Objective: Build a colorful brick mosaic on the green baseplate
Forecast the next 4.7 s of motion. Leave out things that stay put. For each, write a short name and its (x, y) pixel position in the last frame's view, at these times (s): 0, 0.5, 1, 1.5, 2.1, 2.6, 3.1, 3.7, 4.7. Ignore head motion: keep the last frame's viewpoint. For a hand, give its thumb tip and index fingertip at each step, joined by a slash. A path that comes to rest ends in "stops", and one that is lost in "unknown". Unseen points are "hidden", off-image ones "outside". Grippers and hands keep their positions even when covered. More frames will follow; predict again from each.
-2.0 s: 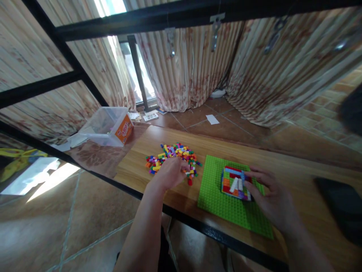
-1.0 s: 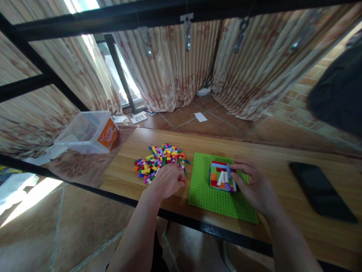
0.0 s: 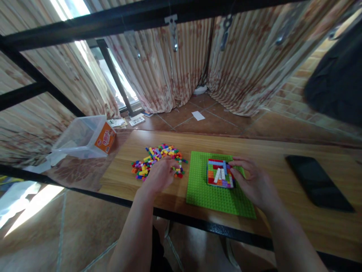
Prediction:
small yellow brick: hidden hidden hidden hidden (202, 162) (221, 167) (224, 164) stops
left hand: (171, 171)/(179, 170) (176, 171)/(178, 172) (175, 167)/(177, 169) (175, 168)/(177, 170) (200, 165)/(200, 167) (218, 170)/(221, 171) (222, 167)/(222, 165) (213, 162)/(216, 163) (216, 168)/(222, 165)
right hand: (233, 169)/(228, 166) (231, 169)/(226, 167) (233, 168)/(227, 166) (229, 174)/(221, 170) (230, 173)/(222, 169) (224, 169)/(219, 167) (224, 168)/(221, 167) (230, 164)/(226, 164) (226, 164)/(223, 162)

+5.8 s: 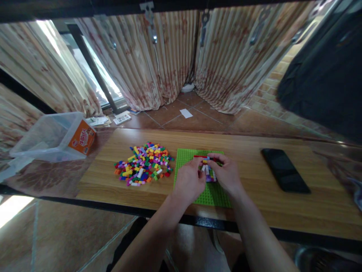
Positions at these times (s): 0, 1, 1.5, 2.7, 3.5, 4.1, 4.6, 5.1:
long white brick: (203, 168) (204, 170) (205, 170) (198, 166) (218, 159) (213, 158) (211, 163) (212, 163)
left hand: (203, 173)/(207, 162) (201, 174)/(209, 162) (201, 174)/(210, 162) (195, 169)/(201, 157) (200, 165)/(201, 155) (194, 165)/(196, 156) stops
right hand: (208, 159)/(207, 156) (206, 174)/(204, 164) (207, 171)/(206, 162) (206, 162)/(206, 155) (220, 157)/(217, 152) (216, 160)/(215, 160) (215, 163)/(213, 166) (214, 157)/(209, 154)

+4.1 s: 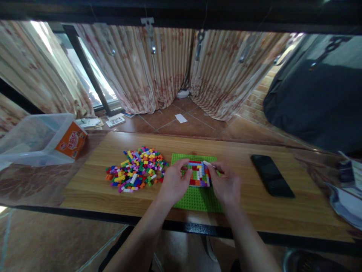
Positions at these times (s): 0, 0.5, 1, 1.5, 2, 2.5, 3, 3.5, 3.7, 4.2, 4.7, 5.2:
left hand: (188, 170)/(191, 162) (190, 171)/(191, 164) (189, 171)/(190, 163) (189, 172)/(190, 165) (189, 174)/(191, 167) (189, 173)/(190, 165) (187, 172)/(188, 164) (189, 174)/(190, 166) (187, 173)/(187, 164) (173, 163)/(174, 156) (106, 182)/(105, 182) (112, 174)/(114, 174)
right hand: (210, 165)/(209, 166) (208, 168)/(207, 172) (208, 163)/(203, 160) (206, 164)/(201, 163) (204, 163)/(199, 163) (204, 164)/(198, 163) (221, 159)/(212, 157) (206, 165)/(204, 164) (207, 166)/(204, 165) (206, 167)/(203, 166) (206, 165)/(204, 165) (213, 161)/(210, 160)

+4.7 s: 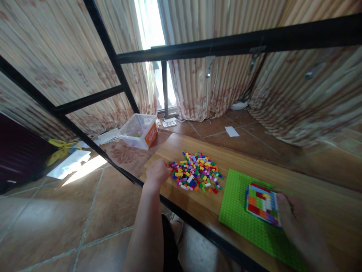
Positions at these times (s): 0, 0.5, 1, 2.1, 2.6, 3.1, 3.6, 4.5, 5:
small orange brick: (170, 163) (176, 163) (248, 194) (280, 193) (281, 193) (279, 195) hidden hidden hidden
left hand: (169, 170)/(167, 170) (175, 166)/(176, 167) (246, 199)/(249, 198) (246, 195)/(251, 194) (249, 198)/(254, 198) (249, 198)/(253, 196) (232, 186)/(234, 183) (178, 176)/(181, 175) (216, 178)/(215, 184)
right hand: (278, 194)/(271, 193) (293, 193)/(284, 190) (255, 201)/(247, 192) (280, 196)/(273, 192) (282, 198)/(272, 193) (281, 198)/(273, 194) (294, 194)/(292, 192) (287, 193)/(285, 192) (295, 189)/(290, 189)

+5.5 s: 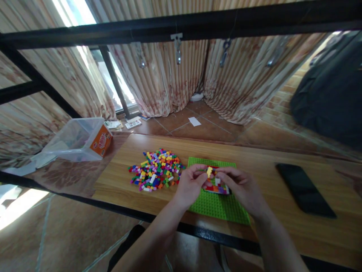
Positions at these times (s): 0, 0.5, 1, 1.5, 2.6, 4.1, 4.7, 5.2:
small yellow brick: (209, 172) (219, 171) (232, 172) (227, 173) (227, 178) stops
left hand: (210, 174)/(209, 169) (220, 178)/(222, 180) (207, 174)/(211, 175) (208, 176)/(212, 176) (207, 177)/(211, 178) (160, 168)/(167, 164) (150, 167)/(153, 165) (158, 175)/(159, 170)
right hand: (218, 174)/(215, 173) (220, 174)/(218, 175) (234, 174)/(234, 173) (226, 176)/(227, 177) (231, 170)/(231, 170) (239, 170)/(236, 171) (234, 172)/(232, 173) (232, 172)/(231, 173)

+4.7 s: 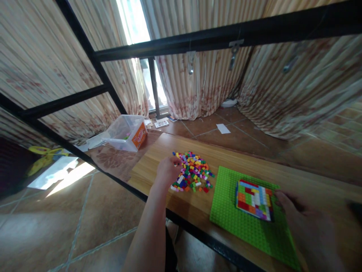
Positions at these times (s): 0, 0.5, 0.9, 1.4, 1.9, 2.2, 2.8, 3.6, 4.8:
short white brick: hidden hidden hidden hidden hidden hidden (235, 178) (250, 185) (276, 200)
left hand: (179, 166)/(182, 165) (185, 175)/(187, 171) (187, 176)/(188, 172) (185, 172)/(189, 171) (188, 157)/(194, 150) (188, 158)/(193, 155) (237, 178)/(233, 178) (251, 177)/(247, 189) (211, 172)/(216, 173)
right hand: (278, 194)/(274, 194) (276, 193)/(272, 195) (276, 193)/(272, 194) (275, 194)/(271, 194) (274, 192)/(269, 193) (273, 192)/(268, 192) (251, 185)/(246, 181) (247, 187)/(247, 193) (282, 202)/(274, 194)

